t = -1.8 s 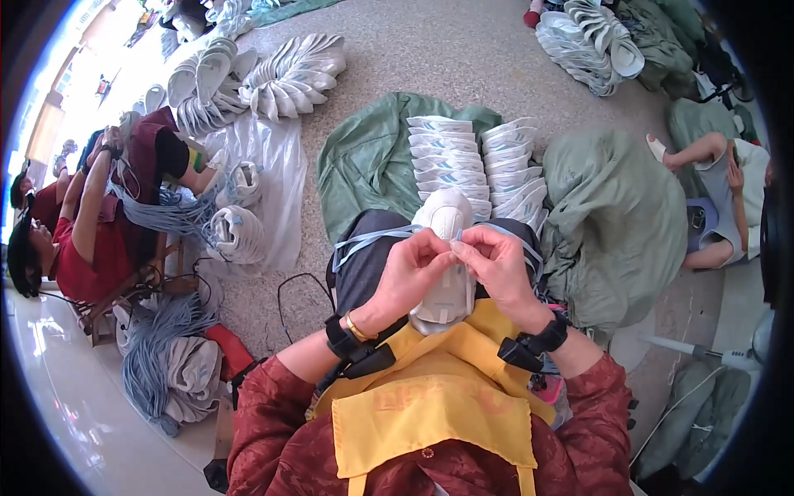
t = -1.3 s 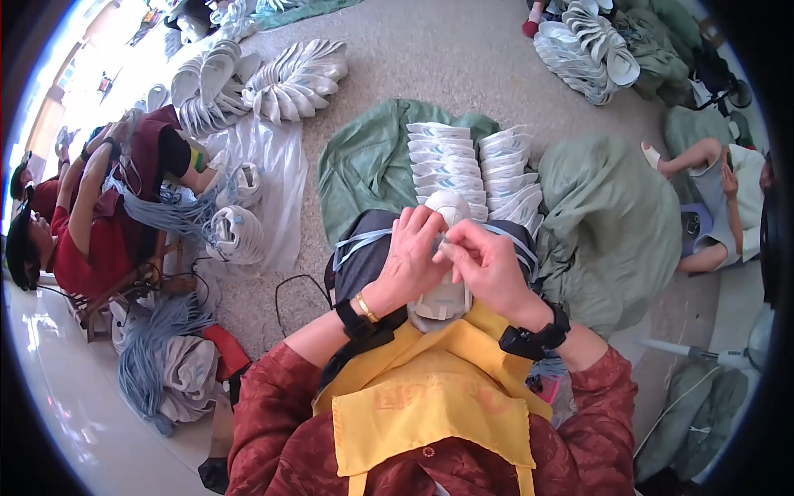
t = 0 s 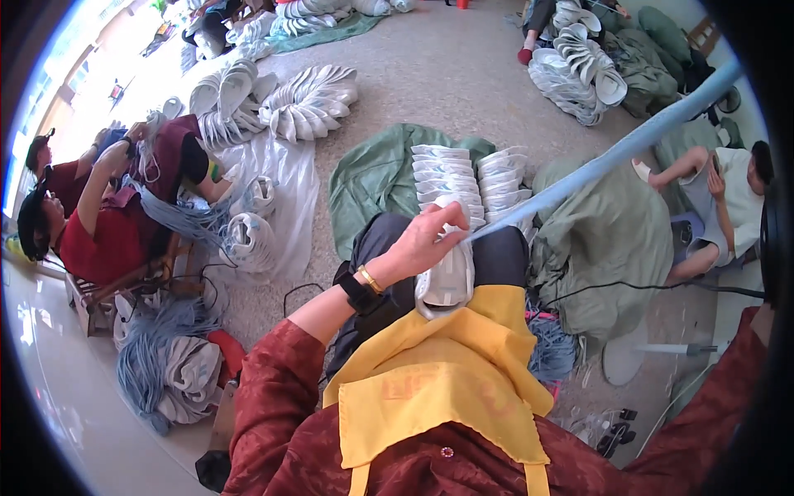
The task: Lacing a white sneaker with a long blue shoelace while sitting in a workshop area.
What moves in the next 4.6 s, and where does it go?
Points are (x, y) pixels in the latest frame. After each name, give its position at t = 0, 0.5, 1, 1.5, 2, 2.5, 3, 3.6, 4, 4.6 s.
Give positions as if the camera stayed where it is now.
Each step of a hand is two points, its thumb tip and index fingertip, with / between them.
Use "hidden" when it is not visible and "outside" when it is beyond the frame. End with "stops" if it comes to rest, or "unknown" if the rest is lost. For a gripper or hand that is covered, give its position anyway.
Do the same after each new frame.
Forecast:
long blue shoelace: (533, 207) (491, 256) (434, 264) (437, 256) (443, 248) stops
left hand: (455, 235)/(458, 226) (422, 268)/(413, 263) (341, 302)/(326, 304) (331, 283)/(326, 277) (419, 242)/(420, 234) (426, 249)/(425, 241) (422, 239)/(418, 231) (422, 247)/(417, 234) (419, 238)/(417, 227) (417, 236)/(413, 229)

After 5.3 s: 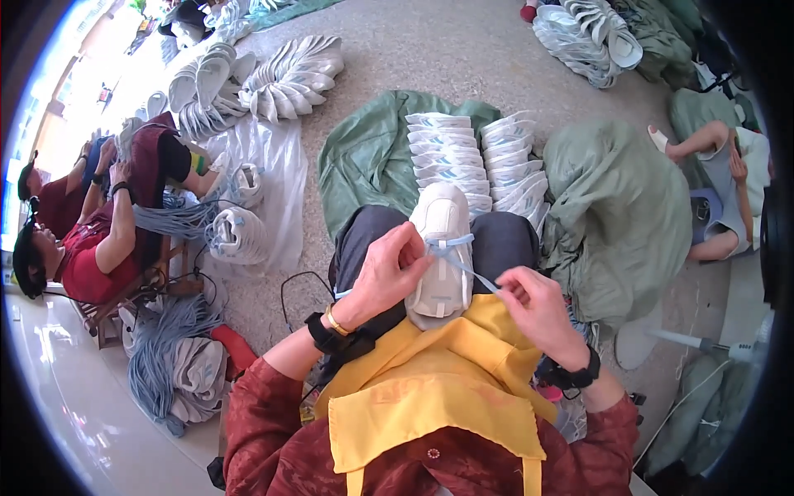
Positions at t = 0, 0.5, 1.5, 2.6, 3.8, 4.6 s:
left hand: (427, 257)/(415, 253) (413, 283)/(398, 278) (399, 274)/(393, 271) (362, 280)/(358, 279) (152, 294)/(152, 298) (135, 293)/(134, 291)
right hand: (502, 293)/(507, 285) (459, 268)/(466, 251) (453, 247)/(456, 242) (501, 272)/(501, 267) (666, 281)/(666, 277) (680, 296)/(679, 292)

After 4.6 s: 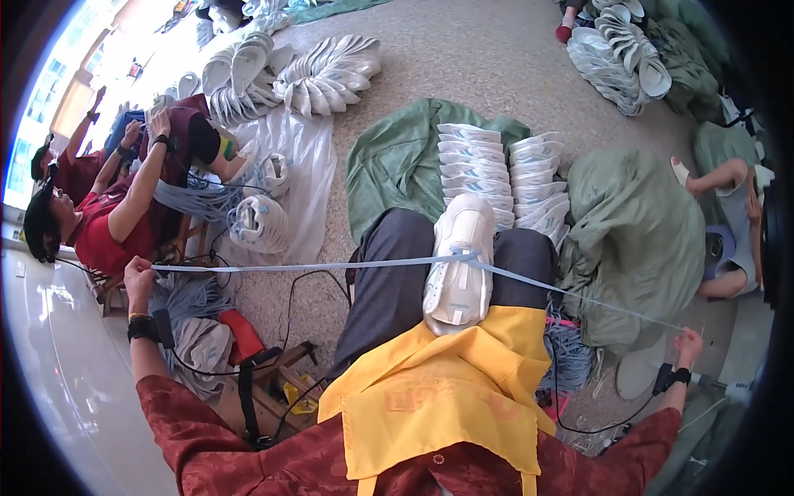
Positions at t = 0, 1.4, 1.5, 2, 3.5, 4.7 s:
left hand: (149, 267)/(148, 264) (417, 293)/(407, 291) (422, 276)/(411, 272) (430, 255)/(417, 250) (441, 254)/(422, 245) (445, 255)/(437, 249)
right hand: (686, 330)/(685, 325) (498, 268)/(489, 254) (494, 254)/(488, 240) (468, 272)/(462, 259) (493, 257)/(492, 251) (488, 268)/(489, 254)

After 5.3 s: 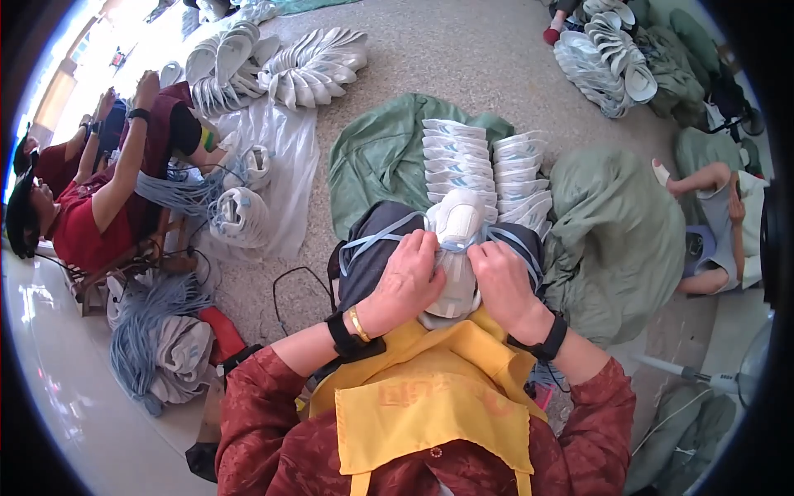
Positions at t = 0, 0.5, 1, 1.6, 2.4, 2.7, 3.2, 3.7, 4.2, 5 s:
left hand: (439, 265)/(436, 248) (438, 266)/(438, 249) (435, 261)/(435, 248) (433, 258)/(436, 242) (427, 256)/(423, 257) (292, 247)/(285, 254) (410, 234)/(390, 230) (401, 255)/(391, 252) (426, 249)/(416, 258) (440, 261)/(436, 246)
right hand: (480, 270)/(476, 263) (455, 259)/(457, 258) (451, 257)/(451, 255) (462, 271)/(468, 268) (512, 282)/(517, 291) (627, 294)/(626, 302) (516, 268)/(515, 259) (492, 268)/(496, 270) (524, 286)/(531, 292) (558, 320)/(560, 319)

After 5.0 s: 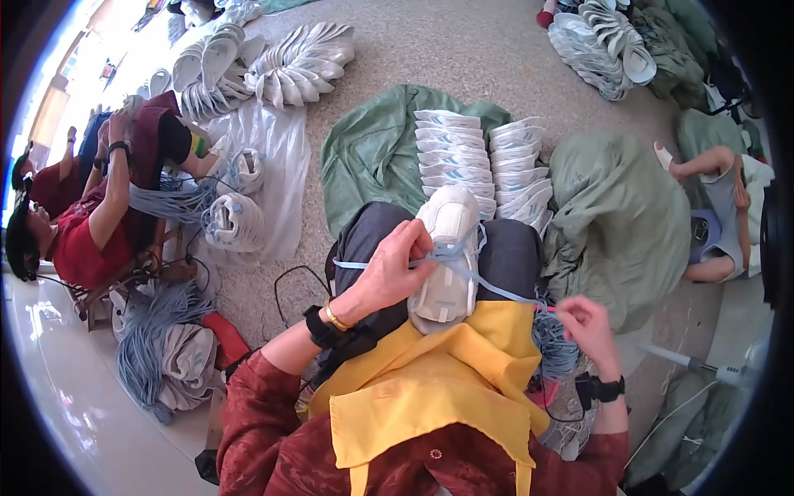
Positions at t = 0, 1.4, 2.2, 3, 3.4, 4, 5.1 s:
left hand: (432, 263)/(427, 248) (303, 298)/(291, 299) (397, 293)/(391, 272) (420, 264)/(416, 260) (367, 274)/(360, 273) (286, 266)/(281, 263) (145, 282)/(143, 285)
right hand: (560, 318)/(561, 317) (486, 238)/(488, 233) (470, 280)/(480, 271) (476, 265)/(480, 263) (532, 288)/(534, 284) (595, 273)/(595, 267) (668, 290)/(666, 286)

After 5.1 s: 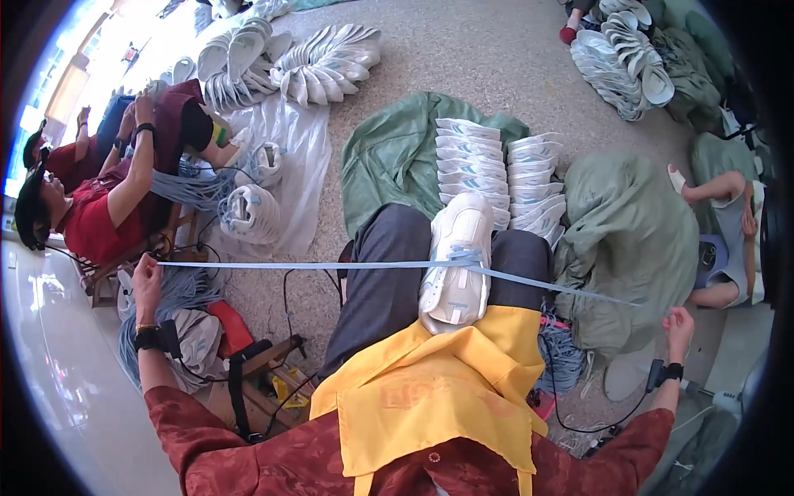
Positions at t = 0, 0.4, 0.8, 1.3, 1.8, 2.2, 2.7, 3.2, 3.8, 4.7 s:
left hand: (156, 263)/(154, 266) (148, 257)/(147, 259) (187, 234)/(188, 240) (398, 302)/(390, 300) (417, 275)/(411, 269) (416, 271)/(412, 267) (421, 263)/(417, 263) (429, 260)/(424, 260) (437, 265)/(428, 258) (437, 262)/(435, 260)
right hand: (672, 312)/(671, 308) (673, 314)/(671, 314) (652, 286)/(648, 287) (503, 288)/(500, 283) (493, 264)/(492, 259) (492, 264)/(490, 260) (484, 267)/(486, 262) (486, 268)/(489, 263) (489, 267)/(495, 262) (485, 283)/(482, 277)

